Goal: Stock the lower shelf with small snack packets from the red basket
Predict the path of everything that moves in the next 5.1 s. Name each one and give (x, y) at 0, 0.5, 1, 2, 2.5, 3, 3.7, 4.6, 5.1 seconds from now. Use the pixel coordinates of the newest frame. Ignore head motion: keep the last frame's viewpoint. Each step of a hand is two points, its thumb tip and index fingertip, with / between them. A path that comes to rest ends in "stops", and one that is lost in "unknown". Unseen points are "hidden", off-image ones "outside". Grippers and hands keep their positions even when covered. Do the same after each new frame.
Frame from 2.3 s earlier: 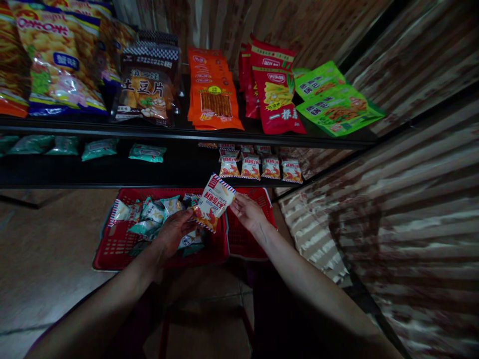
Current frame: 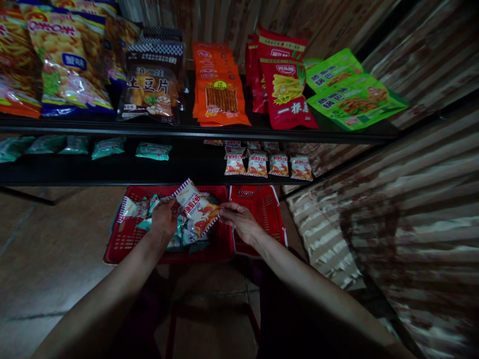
white and orange snack packet with striped edges: (197, 208) (201, 208) (207, 207) (201, 202) (196, 206) (196, 204) (196, 210) (220, 209) (221, 211)
left hand: (176, 198)/(174, 198) (179, 203)/(176, 201) (187, 199)/(190, 199) (182, 198)/(181, 198) (179, 199)/(176, 200) (178, 198)/(176, 199) (179, 192)/(177, 192) (211, 228)/(212, 213) (206, 226)/(208, 211)
right hand: (221, 210)/(223, 207) (219, 210)/(222, 210) (215, 224)/(208, 227) (212, 218)/(214, 220) (207, 226)/(209, 225) (215, 216)/(215, 213) (215, 215)/(215, 213) (233, 192)/(233, 195) (239, 191)/(240, 194)

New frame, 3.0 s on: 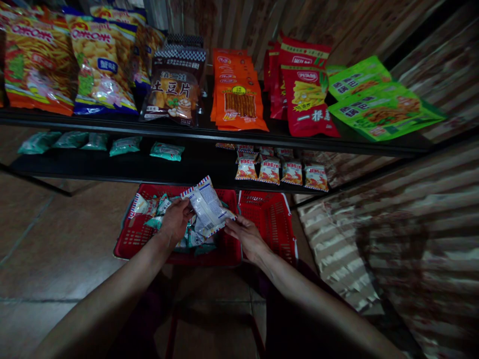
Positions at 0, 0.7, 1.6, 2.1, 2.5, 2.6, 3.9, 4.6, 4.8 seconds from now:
white and orange snack packet with striped edges: (207, 206) (207, 213) (232, 214) (232, 216) (231, 214) (229, 212) (215, 213) (211, 209) (213, 213)
left hand: (190, 199)/(188, 200) (191, 193)/(189, 193) (222, 232)/(223, 217) (217, 229)/(218, 214) (217, 225)/(217, 212) (216, 223)/(216, 210) (206, 202)/(205, 202) (200, 200)/(198, 204) (199, 202)/(199, 203)
right hand: (226, 220)/(225, 217) (226, 220)/(225, 217) (246, 197)/(245, 200) (251, 197)/(253, 200) (254, 195)/(255, 200) (252, 196)/(252, 200) (232, 209)/(220, 216) (219, 229)/(220, 225) (220, 232)/(219, 226)

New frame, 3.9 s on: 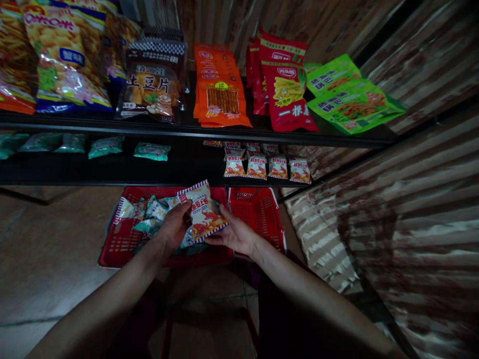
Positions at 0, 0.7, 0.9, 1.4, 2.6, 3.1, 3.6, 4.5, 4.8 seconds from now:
white and orange snack packet with striped edges: (203, 211) (198, 209) (201, 213) (199, 212) (210, 152) (215, 150) stops
left hand: (193, 201)/(193, 201) (188, 200)/(186, 204) (187, 201)/(187, 203) (187, 201)/(182, 207) (208, 159)/(203, 150) (212, 152)/(211, 147) (211, 152)/(211, 148) (210, 152)/(209, 145) (209, 152)/(207, 145)
right hand: (220, 207)/(208, 215) (208, 228)/(208, 224) (208, 231)/(208, 225) (218, 215)/(216, 217) (214, 163)/(216, 151) (217, 159)/(217, 147) (216, 161)/(218, 149) (214, 165)/(216, 150) (214, 165)/(217, 152)

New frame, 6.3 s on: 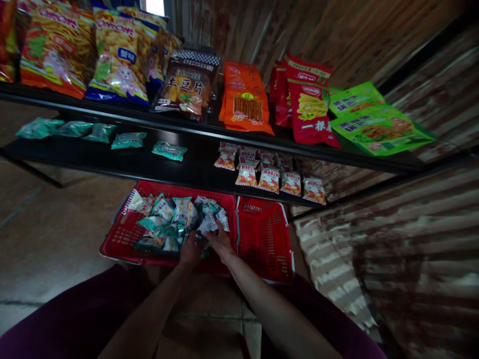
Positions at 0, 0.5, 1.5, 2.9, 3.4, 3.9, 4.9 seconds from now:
white and orange snack packet with striped edges: (207, 225) (204, 217) (207, 223) (206, 217) (218, 213) (207, 228) (227, 213)
left hand: (202, 240)/(199, 232) (206, 230)/(197, 216) (223, 170)/(225, 161) (231, 174)/(234, 169) unknown
right hand: (207, 232)/(210, 223) (207, 226)/(205, 217) (212, 222)/(216, 213) (213, 216)/(217, 206) (221, 206)/(224, 207) unknown

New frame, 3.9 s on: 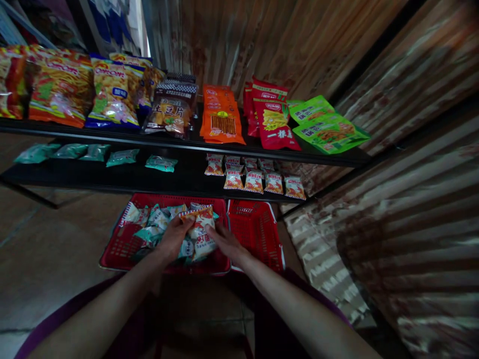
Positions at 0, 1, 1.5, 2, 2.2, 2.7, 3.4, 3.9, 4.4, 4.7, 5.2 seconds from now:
white and orange snack packet with striped edges: (200, 231) (218, 215) (201, 218) stops
left hand: (198, 217)/(195, 217) (205, 225)/(203, 222) (186, 208)/(183, 208) (185, 210)/(180, 212) (183, 207)/(179, 208) (182, 209)/(180, 211) (182, 204)/(180, 206) stops

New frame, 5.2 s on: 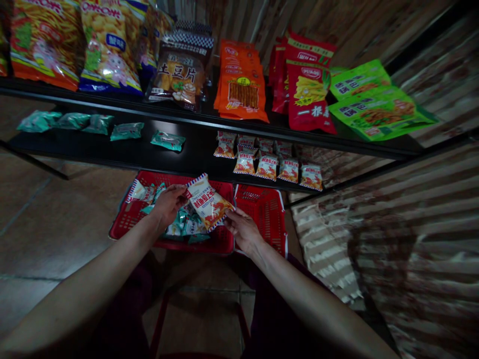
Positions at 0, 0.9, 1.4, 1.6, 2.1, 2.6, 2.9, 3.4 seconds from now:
white and orange snack packet with striped edges: (208, 203) (213, 192) (203, 198) (198, 195) (203, 200) (201, 202) (201, 201) (202, 208)
left hand: (187, 189)/(183, 189) (200, 195)/(198, 194) (185, 184)/(190, 186) (180, 184)/(185, 185) (182, 184)/(188, 186) (181, 178)/(186, 186) (181, 178)/(186, 186) (187, 186)/(188, 188)
right hand: (224, 211)/(228, 209) (229, 203)/(227, 199) (212, 225)/(199, 223) (218, 215)/(216, 205) (220, 209)/(222, 208) (216, 214)/(220, 213) stops

